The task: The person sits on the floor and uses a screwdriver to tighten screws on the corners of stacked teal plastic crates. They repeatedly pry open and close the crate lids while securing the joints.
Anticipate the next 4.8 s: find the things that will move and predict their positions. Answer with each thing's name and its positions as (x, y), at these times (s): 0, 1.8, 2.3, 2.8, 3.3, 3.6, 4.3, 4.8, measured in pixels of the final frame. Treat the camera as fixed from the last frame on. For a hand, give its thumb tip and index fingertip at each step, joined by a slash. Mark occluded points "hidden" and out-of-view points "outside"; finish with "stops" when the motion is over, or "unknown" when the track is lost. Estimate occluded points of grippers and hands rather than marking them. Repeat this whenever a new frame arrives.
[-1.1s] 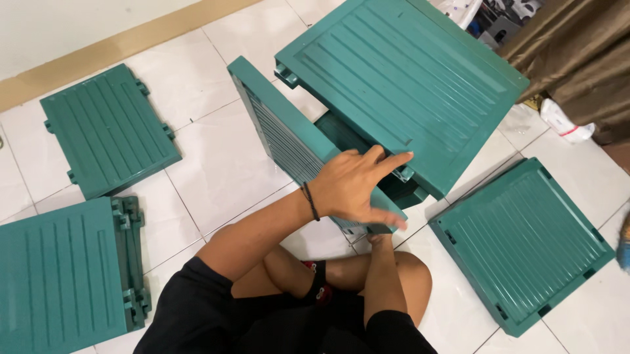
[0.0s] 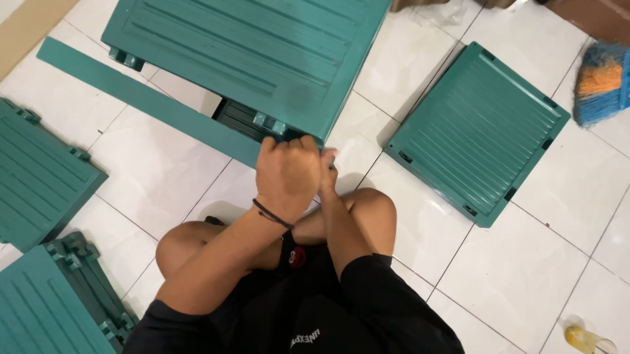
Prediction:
teal-handled screwdriver: hidden (317, 151) (304, 140) (320, 187) (306, 192) (301, 189) (291, 198) (290, 185)
large teal ribbed panel with slots: (172, 116) (169, 143) (164, 130) (127, 100) (134, 115) (136, 115) (128, 110) (126, 101)
teal grooved panel with tabs: (251, 34) (184, 44) (175, 22) (198, 72) stops
teal plastic crate body: (281, 69) (232, 72) (224, 55) (251, 91) stops
left hand: (333, 153)/(306, 159) (48, 3)/(37, 15) (58, 11)/outside (237, 154)/(220, 142) (224, 147)/(222, 148) (226, 149)/(220, 148) stops
right hand: (330, 149)/(314, 162) (301, 134)/(324, 119) (282, 121)/(311, 109) (358, 173)/(341, 164) (324, 210)/(331, 198) (322, 203)/(325, 191) (305, 211)/(306, 193) (306, 195)/(303, 179)

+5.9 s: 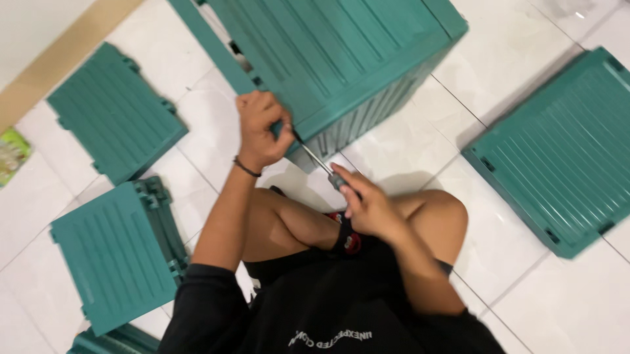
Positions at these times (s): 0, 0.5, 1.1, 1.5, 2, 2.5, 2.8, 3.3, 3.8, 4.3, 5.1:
teal-handled screwdriver: (331, 175) (339, 162) (336, 163) (328, 163) (322, 155) (321, 161) (332, 166) (334, 173) (322, 169) (329, 154) (328, 153)
large teal ribbed panel with slots: (224, 61) (209, 86) (211, 93) (220, 79) (237, 72) (240, 73) (238, 68) (235, 73) (237, 74) stops
left hand: (289, 131)/(282, 127) (285, 126)/(280, 125) (287, 129)/(283, 130) (293, 120)/(286, 114) (291, 113)/(282, 111) (293, 114)/(282, 115) (294, 117)/(282, 116) (294, 119)/(282, 119) (294, 126)/(283, 125) (285, 123)/(276, 121) (286, 124)/(277, 123)
right hand: (343, 187)/(334, 165) (345, 172)/(341, 154) (319, 150)/(318, 129) (334, 176)/(323, 151) (329, 174)/(323, 146) (326, 180)/(323, 159) (338, 180)/(332, 159) (338, 188)/(335, 166) (328, 192)/(323, 167) (341, 169)/(328, 148) (336, 170)/(321, 147)

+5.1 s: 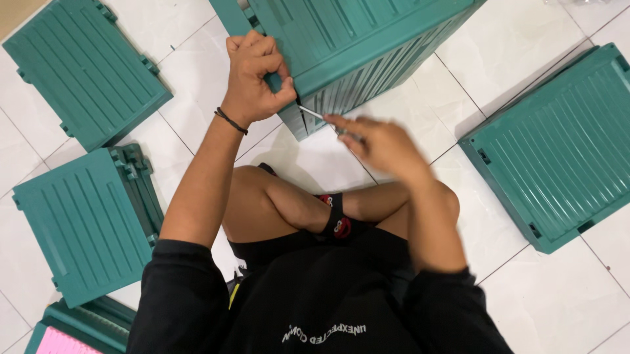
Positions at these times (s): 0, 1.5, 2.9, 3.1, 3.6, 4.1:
teal-handled screwdriver: (332, 123) (337, 112) (321, 117) (318, 130) (309, 133) (312, 124)
right hand: (339, 141)/(325, 115) (345, 124)/(321, 105) (325, 129)/(306, 105) (312, 140)/(303, 106) (309, 143)/(308, 111) (309, 136)/(313, 104)

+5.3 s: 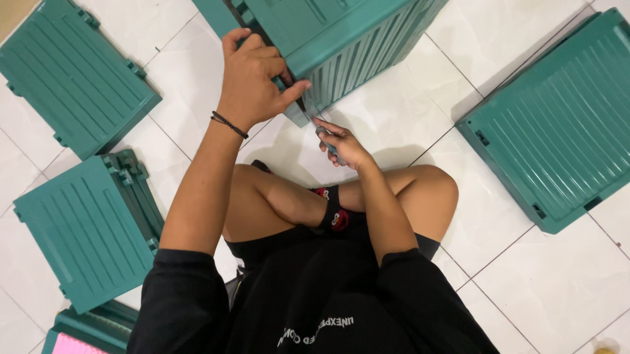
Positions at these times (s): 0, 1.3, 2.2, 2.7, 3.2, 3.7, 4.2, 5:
teal-handled screwdriver: (321, 132) (321, 132) (318, 140) (324, 138) (333, 145) (345, 140) stops
large teal ribbed panel with slots: (224, 24) (220, 21) (221, 21) (207, 25) (181, 65) (162, 86) (182, 50) (376, 31)
left hand: (305, 87)/(284, 86) (305, 88)/(283, 83) (314, 90)/(292, 86) (293, 81)/(277, 92) (212, 135)/(162, 121) (195, 154)/(140, 146) (228, 153)/(209, 129) (274, 146)/(259, 116)
right hand: (320, 134)/(313, 120) (322, 138)/(315, 124) (315, 147)/(316, 131) (322, 152)/(326, 135) (330, 157)/(334, 139) (271, 168)/(278, 128) (260, 144)/(262, 128) (451, 165)/(460, 126)

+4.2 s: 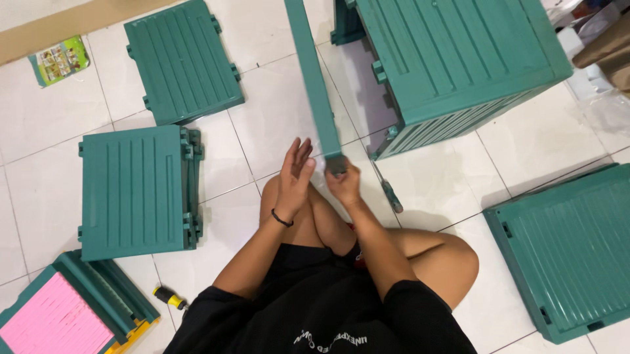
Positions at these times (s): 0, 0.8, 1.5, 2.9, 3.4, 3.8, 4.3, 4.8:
teal-handled screwdriver: (387, 188) (387, 188) (387, 188) (387, 188) (392, 189) (393, 187) (392, 190) (486, 189)
large teal ribbed panel with slots: (311, 74) (551, 115) outside outside stops
teal grooved panel with tabs: (443, 31) (443, 31) (443, 31) (443, 31) (443, 31) (443, 31) (443, 31) (454, 38)
teal plastic crate body: (458, 71) (458, 71) (458, 71) (458, 71) (477, 89) (486, 95) (482, 94) (481, 85)
left hand: (310, 162)/(297, 138) (357, 168)/(349, 141) (421, 221)/(434, 198) (375, 170)/(367, 146) (412, 145)/(407, 137) (420, 158)/(410, 156) (399, 132)/(381, 121) (431, 144)/(396, 105)
right hand: (324, 166)/(331, 154) (505, 234)/(519, 204) (574, 336)/(585, 333) (530, 261)/(519, 263) (404, 205)/(414, 198) (399, 204)/(408, 190) (399, 203)/(406, 190) (484, 192)/(484, 196)

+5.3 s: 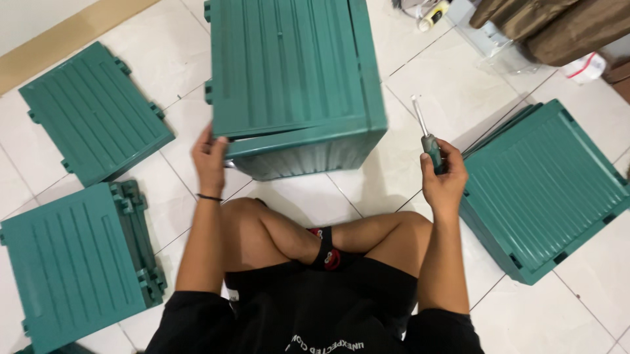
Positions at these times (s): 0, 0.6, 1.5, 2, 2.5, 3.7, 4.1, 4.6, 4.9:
teal-handled screwdriver: (428, 141) (382, 108) (373, 107) (386, 98) (375, 109) (372, 83) (388, 98) (389, 99) (419, 132)
teal grooved panel with tabs: (283, 44) (272, 51) (275, 49) (276, 47) (281, 46) (283, 45) (277, 47) (154, 59) (72, 136)
left hand: (224, 139)/(217, 120) (212, 119)/(203, 124) (211, 117)/(206, 124) (211, 117)/(206, 123) (214, 116)/(207, 122) (214, 116)/(210, 120) (198, 115)/(211, 116) (103, 157)/(115, 141) (75, 222)/(75, 212)
right hand: (424, 153)/(436, 142) (388, 116)/(400, 104) (388, 105)/(400, 94) (396, 105)/(408, 86) (381, 122)/(389, 101) (381, 92)/(391, 75) (389, 108)/(396, 89) (392, 108)/(403, 96) (419, 144)/(426, 134)

